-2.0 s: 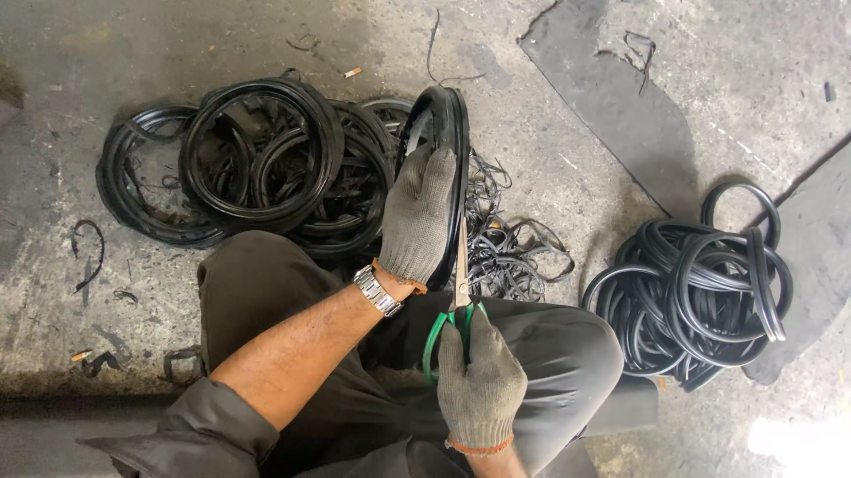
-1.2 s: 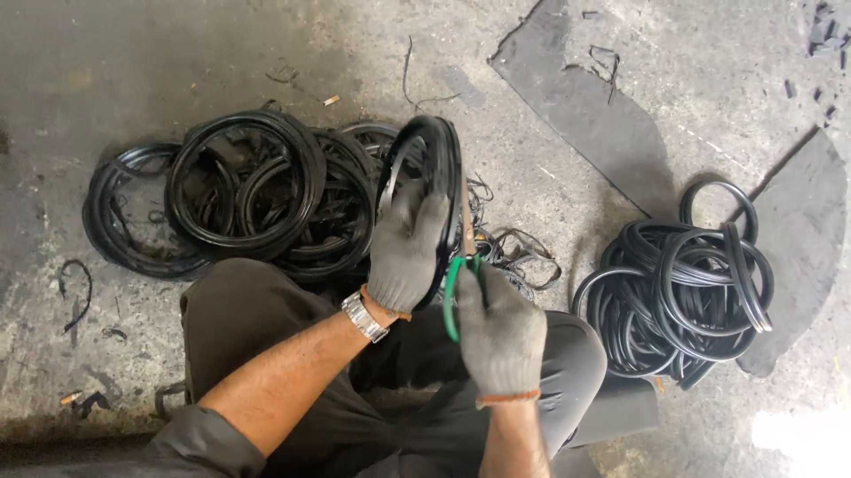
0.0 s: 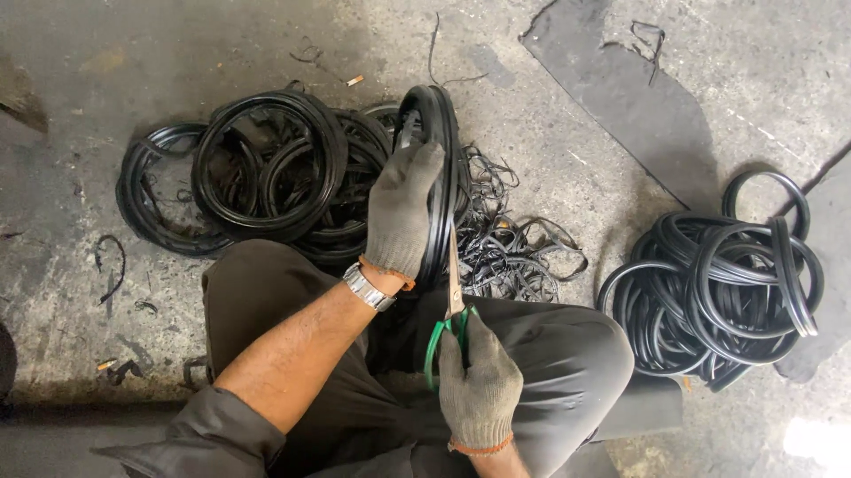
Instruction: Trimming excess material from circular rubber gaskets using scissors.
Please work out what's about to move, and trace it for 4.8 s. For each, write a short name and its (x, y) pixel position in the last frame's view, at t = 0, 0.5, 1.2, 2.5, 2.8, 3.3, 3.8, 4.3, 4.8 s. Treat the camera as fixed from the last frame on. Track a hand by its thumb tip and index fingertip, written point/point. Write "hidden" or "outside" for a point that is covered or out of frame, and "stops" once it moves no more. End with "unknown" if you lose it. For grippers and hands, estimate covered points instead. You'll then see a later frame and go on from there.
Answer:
black rubber gasket ring: (431, 189) (436, 185) (450, 208) (459, 213) (447, 207) (446, 200) (453, 209) (445, 205) (446, 205)
green-handled scissors: (455, 308) (462, 288) (482, 299) (491, 296) (456, 322) (460, 298) (496, 258) (462, 316) (464, 297)
left hand: (433, 153)/(439, 171) (448, 166)/(452, 172) (453, 169)/(456, 174) (466, 182)/(470, 191) (455, 170)/(453, 187) (454, 170)/(453, 186) (467, 198)/(469, 194) (451, 161)/(452, 185) (452, 169)/(456, 190)
right hand: (450, 334)/(470, 311) (457, 305)/(471, 289) (481, 319)/(487, 300) (492, 316)/(497, 302) (456, 346)/(470, 323) (458, 318)/(470, 305) (496, 275)/(504, 269) (462, 336)/(476, 312) (458, 323)/(474, 304)

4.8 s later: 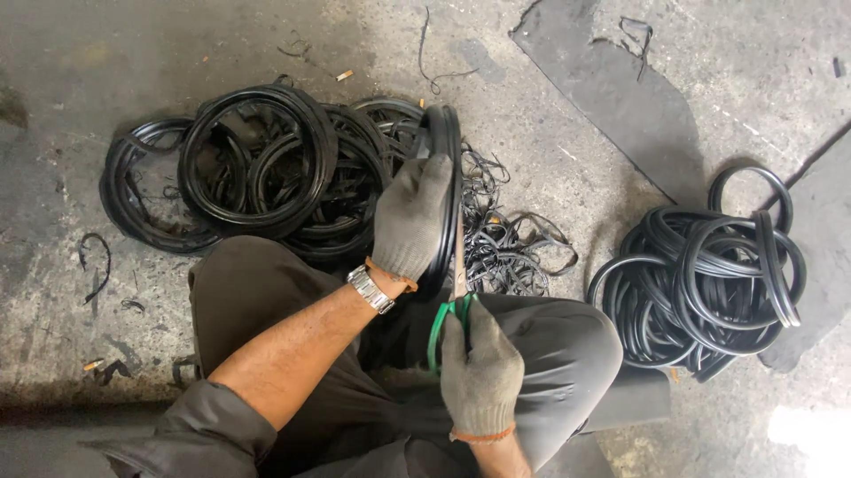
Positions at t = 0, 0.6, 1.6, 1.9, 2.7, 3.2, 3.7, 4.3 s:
black rubber gasket ring: (440, 199) (449, 208) (439, 196) (438, 200) (418, 182) (409, 174) (424, 189) (416, 189)
green-handled scissors: (459, 292) (470, 304) (475, 270) (474, 297) (441, 282) (439, 251) (466, 278) (443, 289)
left hand: (446, 163)/(450, 184) (454, 170)/(455, 182) (445, 175)/(450, 185) (437, 158)/(443, 163) (418, 144)/(424, 168) (414, 141)/(424, 161) (420, 144)/(426, 167) (418, 143)/(425, 170)
right hand: (453, 318)/(469, 299) (468, 325)/(476, 306) (469, 291)/(482, 279) (468, 318)/(477, 300) (432, 305)/(455, 287) (437, 270)/(449, 254) (468, 299)/(470, 284) (436, 314)/(456, 296)

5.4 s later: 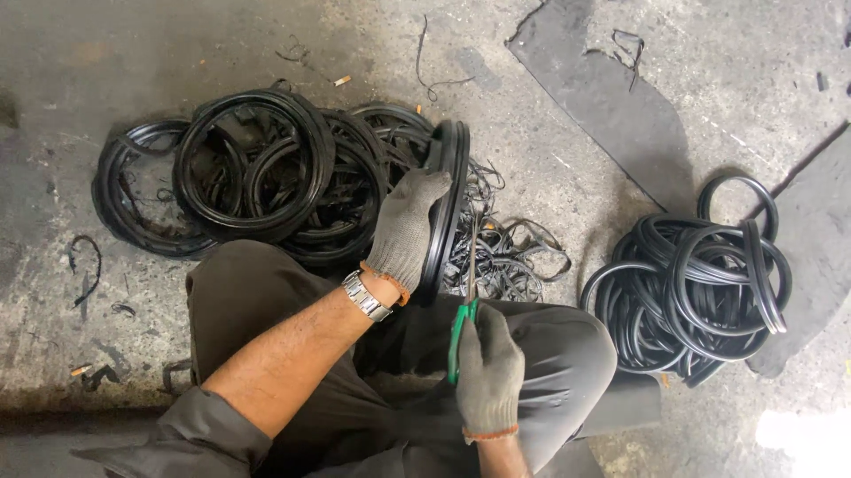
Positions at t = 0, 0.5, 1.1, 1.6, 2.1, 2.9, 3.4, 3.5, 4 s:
black rubber gasket ring: (443, 210) (420, 196) (442, 202) (442, 208) (430, 203) (441, 213) (431, 203) (431, 202) (470, 195)
green-handled scissors: (471, 299) (445, 318) (486, 253) (469, 305) (451, 310) (479, 295) (457, 308) (457, 301) (543, 254)
left hand: (443, 178)/(447, 185) (432, 163)/(441, 181) (465, 193)/(463, 194) (451, 175)/(454, 186) (445, 164)/(444, 189) (450, 175)/(451, 187) (444, 169)/(445, 184) (444, 169)/(446, 183) (501, 223)/(475, 201)
right hand: (469, 323)/(474, 307) (441, 341)/(457, 319) (485, 273)/(493, 263) (467, 328)/(472, 310) (446, 336)/(461, 316) (479, 315)/(482, 299) (450, 332)/(469, 312) (450, 327)/(468, 308) (520, 269)/(541, 272)

